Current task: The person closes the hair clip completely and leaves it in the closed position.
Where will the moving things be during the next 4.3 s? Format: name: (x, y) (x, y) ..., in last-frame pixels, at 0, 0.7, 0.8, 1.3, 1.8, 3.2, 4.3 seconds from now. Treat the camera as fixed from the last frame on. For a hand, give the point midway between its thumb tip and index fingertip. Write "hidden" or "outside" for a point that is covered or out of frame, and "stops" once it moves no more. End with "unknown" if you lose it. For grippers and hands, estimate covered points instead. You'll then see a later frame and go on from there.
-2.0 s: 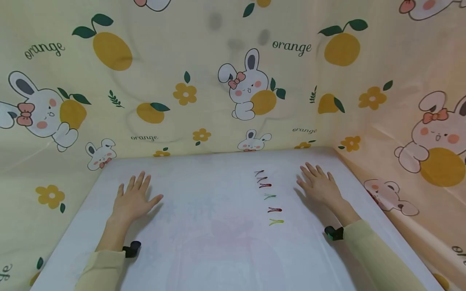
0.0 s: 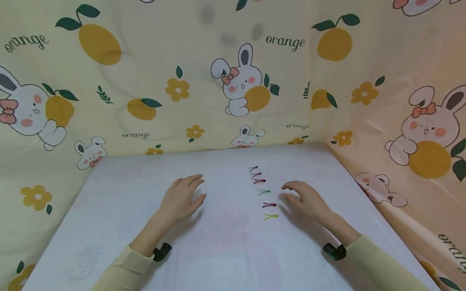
yellow hair clip: (271, 216) (271, 216) (271, 216) (270, 217) (267, 214) (238, 195) (220, 167)
left hand: (209, 188) (234, 198) (237, 200) (245, 200) (257, 206) (238, 195) (219, 167)
right hand: (287, 192) (281, 210) (280, 212) (278, 215) (275, 214) (246, 196) (228, 166)

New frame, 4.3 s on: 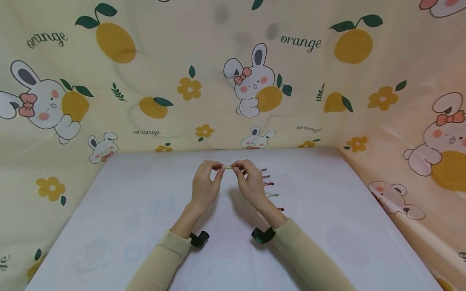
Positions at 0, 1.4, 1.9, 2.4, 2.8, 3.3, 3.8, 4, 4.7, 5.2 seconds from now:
right hand: (237, 167) (233, 163) (232, 168) (229, 172) (230, 171) (230, 168) stops

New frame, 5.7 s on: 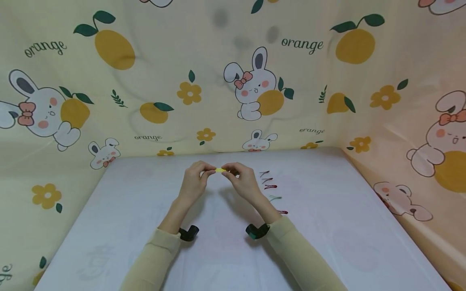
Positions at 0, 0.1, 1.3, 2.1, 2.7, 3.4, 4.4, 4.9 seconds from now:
left hand: (219, 170) (218, 169) (219, 166) (220, 173) (221, 173) (219, 169) (228, 166) (246, 177)
right hand: (227, 170) (225, 169) (226, 166) (227, 172) (228, 172) (230, 164) (258, 162) (274, 186)

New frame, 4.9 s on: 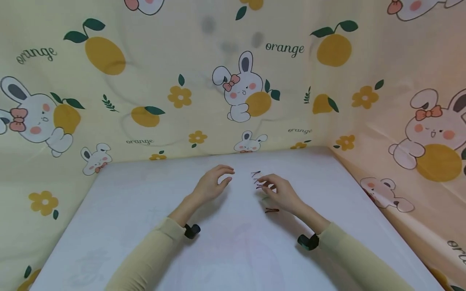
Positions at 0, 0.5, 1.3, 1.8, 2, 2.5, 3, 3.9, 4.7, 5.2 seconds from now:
red hair clip: (272, 210) (272, 210) (271, 206) (269, 201) (269, 197) (262, 187) (248, 177) (218, 164) stops
left hand: (237, 176) (254, 192) (271, 202) (272, 201) (270, 199) (263, 188) (249, 177) (219, 165) stops
right hand: (265, 184) (274, 201) (280, 208) (280, 202) (278, 200) (269, 190) (256, 177) (227, 164) stops

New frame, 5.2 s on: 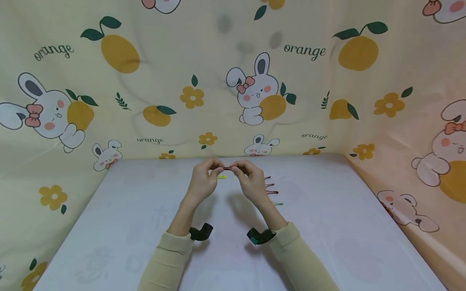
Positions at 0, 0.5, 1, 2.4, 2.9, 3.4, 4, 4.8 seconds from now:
red hair clip: (227, 168) (228, 169) (229, 167) (229, 166) (226, 167) (223, 170) (222, 178) (221, 183)
left hand: (228, 168) (229, 169) (230, 167) (229, 167) (227, 169) (224, 171) (221, 178) (221, 183)
right hand: (236, 167) (236, 169) (237, 167) (237, 166) (235, 168) (231, 172) (230, 178) (229, 183)

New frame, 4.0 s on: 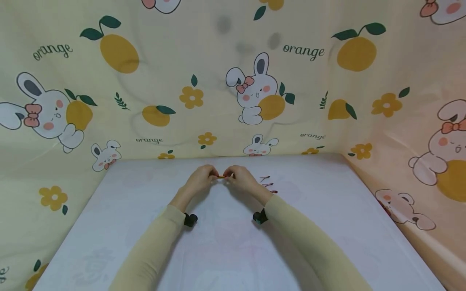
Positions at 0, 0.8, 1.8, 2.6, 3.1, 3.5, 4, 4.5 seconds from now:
left hand: (221, 177) (221, 182) (221, 182) (227, 173) (235, 173) (244, 176) (256, 186) (265, 198)
right hand: (229, 178) (228, 182) (229, 181) (238, 172) (254, 173) (271, 181) (285, 193) (282, 202)

